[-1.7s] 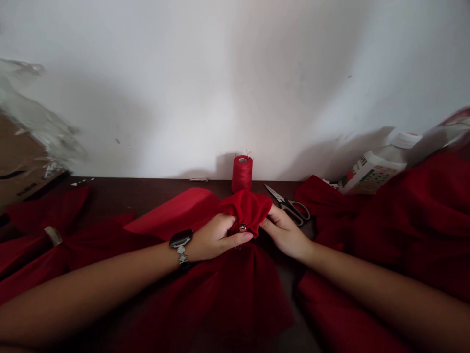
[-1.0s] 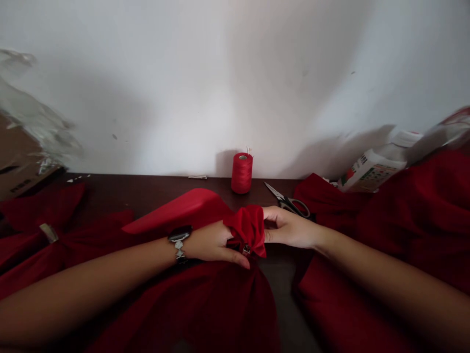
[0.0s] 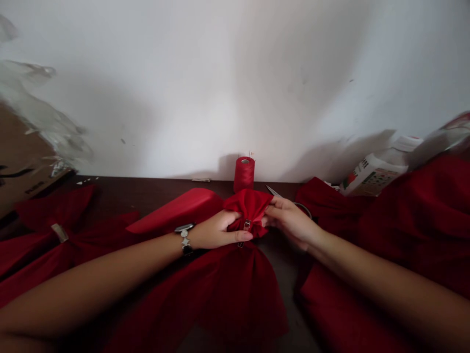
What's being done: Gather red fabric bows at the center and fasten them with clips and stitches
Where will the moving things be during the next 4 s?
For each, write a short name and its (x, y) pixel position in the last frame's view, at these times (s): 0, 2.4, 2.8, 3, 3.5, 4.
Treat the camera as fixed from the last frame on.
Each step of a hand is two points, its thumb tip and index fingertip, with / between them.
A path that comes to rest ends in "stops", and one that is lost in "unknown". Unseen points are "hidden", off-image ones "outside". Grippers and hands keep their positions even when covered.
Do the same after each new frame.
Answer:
red fabric bow with metal clip: (248, 239) (249, 239) (248, 234) (245, 229) (246, 236) (248, 237)
left hand: (254, 236)/(252, 231) (252, 234)/(238, 235) (249, 223)/(237, 223) (246, 216)/(235, 217) (250, 232)/(248, 226) (251, 233)/(251, 222)

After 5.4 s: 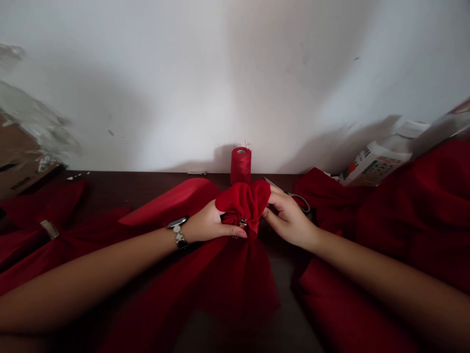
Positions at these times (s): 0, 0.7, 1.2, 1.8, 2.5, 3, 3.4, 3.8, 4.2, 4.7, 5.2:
right hand: (256, 205)/(255, 215) (258, 206)/(257, 217) (253, 210)/(263, 221) (252, 211)/(254, 211) (259, 209)/(255, 215) (259, 203)/(252, 203) (256, 209)/(252, 209) (253, 212)/(253, 214) stops

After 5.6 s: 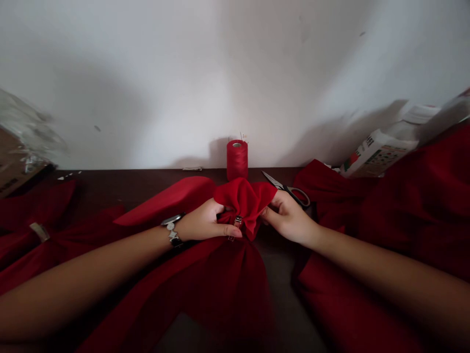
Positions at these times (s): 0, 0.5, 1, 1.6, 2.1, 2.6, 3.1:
red fabric bow with metal clip: (243, 236) (243, 235) (243, 238) (243, 226) (240, 227) (238, 222) (241, 226)
left hand: (244, 233)/(240, 217) (244, 233)/(246, 214) (245, 234)/(244, 214) (245, 220)/(243, 205) (244, 224)/(244, 202) (243, 217)/(240, 193) (247, 224)/(247, 197)
right hand: (248, 208)/(252, 214) (259, 208)/(256, 217) (255, 213)/(255, 222) (248, 202)/(253, 211) (246, 208)/(253, 212) (251, 201)/(249, 202) (254, 204)/(252, 209)

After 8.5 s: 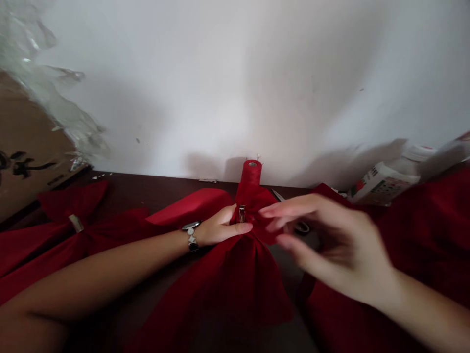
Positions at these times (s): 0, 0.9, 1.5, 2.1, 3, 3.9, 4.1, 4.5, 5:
red fabric bow with metal clip: (248, 232) (249, 240) (248, 246) (249, 247) (248, 246) (246, 247) stops
sewing needle with red thread: hidden (281, 201) (251, 236) (251, 238) hidden hidden hidden hidden (252, 229)
left hand: (255, 226)/(257, 221) (257, 238)/(251, 237) (256, 251)/(241, 250) (255, 251)/(255, 249) (256, 242)/(251, 242) unknown

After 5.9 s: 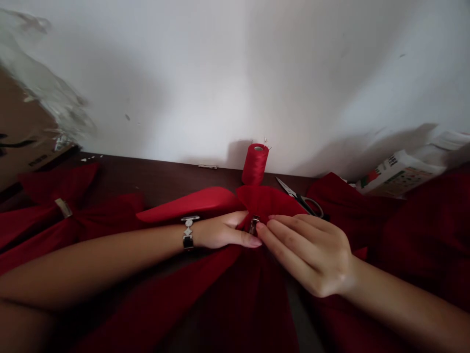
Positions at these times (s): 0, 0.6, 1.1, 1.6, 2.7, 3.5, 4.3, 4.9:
red fabric bow with metal clip: (254, 242) (256, 243) (258, 244) (260, 241) (258, 234) (261, 236) (260, 229) (260, 232)
left hand: (262, 248)/(260, 237) (267, 245)/(267, 237) (271, 242)/(266, 240) (268, 233)/(256, 236) (255, 223)/(262, 201) (261, 229)/(264, 211) (256, 220)/(259, 207) (263, 237)/(266, 206)
right hand: (273, 243)/(259, 234) (271, 244)/(258, 238) (272, 240)/(265, 237) (268, 231)/(271, 235) (272, 234)/(267, 234) (274, 237)/(271, 240) (269, 224)/(283, 243) (265, 224)/(270, 244)

